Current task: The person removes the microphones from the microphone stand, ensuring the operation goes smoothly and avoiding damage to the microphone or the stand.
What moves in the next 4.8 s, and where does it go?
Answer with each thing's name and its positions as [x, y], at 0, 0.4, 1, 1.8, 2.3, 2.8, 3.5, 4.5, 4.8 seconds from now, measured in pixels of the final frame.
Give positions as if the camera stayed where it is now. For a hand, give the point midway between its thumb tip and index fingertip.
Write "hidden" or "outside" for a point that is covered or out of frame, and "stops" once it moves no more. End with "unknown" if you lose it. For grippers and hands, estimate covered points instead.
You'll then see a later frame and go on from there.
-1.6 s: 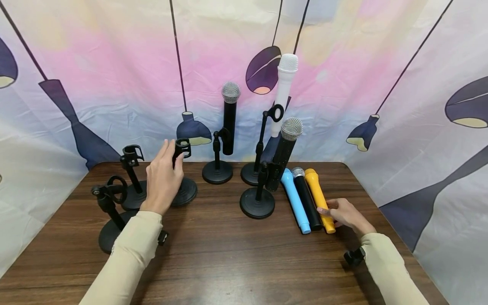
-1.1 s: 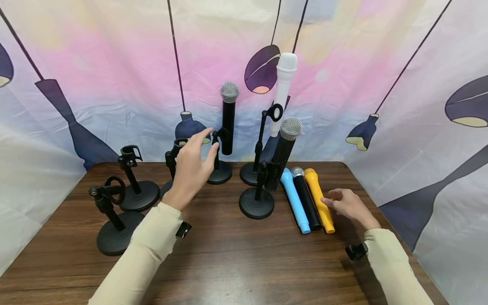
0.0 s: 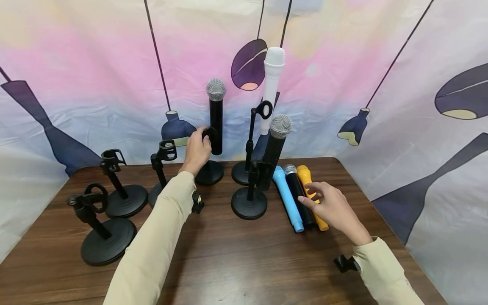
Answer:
glossy black microphone with silver grille: [216, 117] [216, 117] [216, 122] [216, 132] [216, 140] [217, 147] [217, 154] stops
black microphone stand with ring clip: [208, 161] [207, 161] [205, 167] [203, 180] [203, 189] [202, 200] [201, 208] stops
left hand: [201, 130] [200, 132] [200, 138] [199, 150] [200, 158] [200, 167] [201, 176] stops
right hand: [297, 192] [293, 196] [287, 190] [267, 173] [241, 167] [215, 157] [207, 165] stops

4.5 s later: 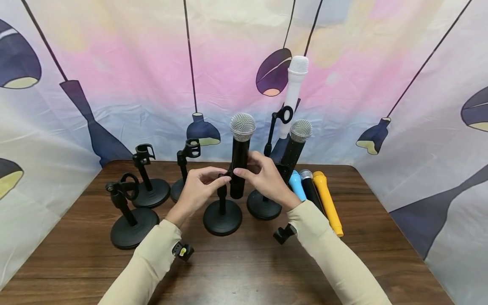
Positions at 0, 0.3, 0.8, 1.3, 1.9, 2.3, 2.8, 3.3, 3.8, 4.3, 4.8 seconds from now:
glossy black microphone with silver grille: [240, 155] [240, 155] [241, 153] [241, 151] [240, 147] [242, 146] [242, 143] [243, 140] [243, 138] [244, 135] [244, 133]

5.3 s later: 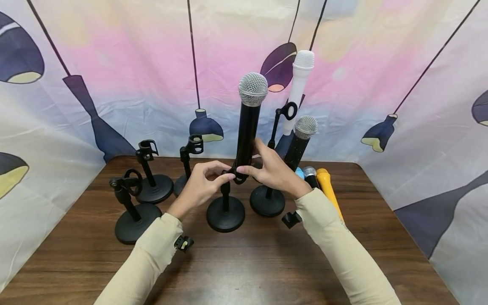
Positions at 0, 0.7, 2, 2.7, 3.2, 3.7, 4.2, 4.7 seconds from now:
glossy black microphone with silver grille: [247, 125] [257, 116] [281, 109] [313, 113] [334, 120] [342, 132] [348, 149] [349, 166]
black microphone stand with ring clip: [226, 202] [225, 202] [218, 202] [200, 205] [190, 208] [181, 209] stops
left hand: [227, 174] [227, 174] [215, 173] [192, 174] [180, 174] [169, 175] stops
right hand: [234, 153] [240, 143] [261, 138] [291, 143] [312, 148] [323, 160] [333, 173] [343, 184]

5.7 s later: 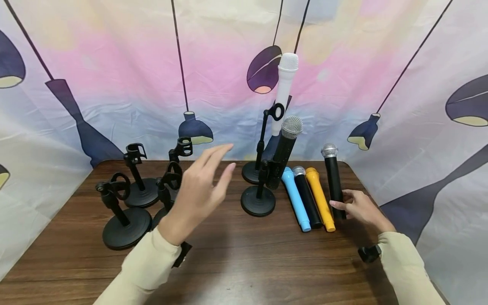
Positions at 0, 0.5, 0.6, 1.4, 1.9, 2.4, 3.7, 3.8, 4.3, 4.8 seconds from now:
glossy black microphone with silver grille: [334, 180] [333, 188] [331, 190] [330, 193] [326, 195] stops
speckled black microphone with silver grille: [283, 152] [283, 152] [283, 152] [283, 152] [281, 153] [276, 156] [256, 164] [254, 165] [248, 168] [246, 169]
black microphone stand with ring clip: [260, 189] [260, 189] [260, 189] [259, 189] [258, 190] [253, 193] [235, 204] [233, 205] [228, 207] [226, 208]
left hand: [227, 155] [255, 156] [257, 156] [267, 162] [265, 164] [259, 167] [238, 177] [237, 178] [230, 180] [229, 180]
right hand: [332, 197] [332, 204] [332, 205] [333, 206] [332, 206] [334, 198] [264, 167] [259, 167] [240, 172] [237, 174]

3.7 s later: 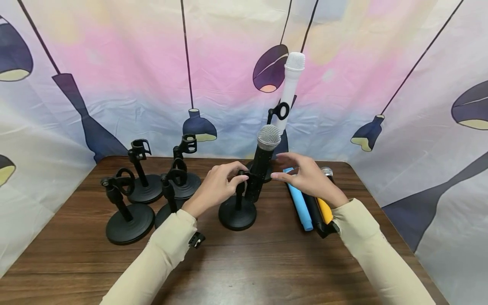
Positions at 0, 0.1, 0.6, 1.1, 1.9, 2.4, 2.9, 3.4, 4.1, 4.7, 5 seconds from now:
speckled black microphone with silver grille: [261, 163] [259, 164] [253, 166] [251, 167] [252, 166] [252, 162] [254, 159] [254, 158] [256, 155] [257, 153] [258, 151]
black microphone stand with ring clip: [239, 202] [237, 203] [232, 205] stops
left hand: [242, 175] [241, 176] [235, 179] stops
right hand: [269, 166] [263, 165] [244, 170] [242, 173] [242, 169] [242, 171] [243, 167] stops

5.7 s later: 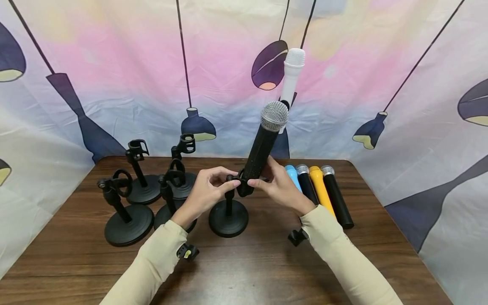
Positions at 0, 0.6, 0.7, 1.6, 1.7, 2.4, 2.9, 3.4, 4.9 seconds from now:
speckled black microphone with silver grille: [261, 148] [268, 142] [269, 141] [270, 139] [272, 140] [274, 127] [277, 128] [284, 142] [286, 182]
black microphone stand with ring clip: [229, 207] [229, 207] [229, 207] [227, 207] [227, 207] [227, 206] [227, 206] [228, 206] [223, 181]
left hand: [233, 179] [232, 179] [232, 179] [231, 179] [231, 179] [232, 179] [230, 178] [228, 176] [222, 151]
right hand: [244, 167] [249, 157] [250, 155] [251, 153] [251, 153] [258, 142] [260, 143] [268, 160] [280, 194]

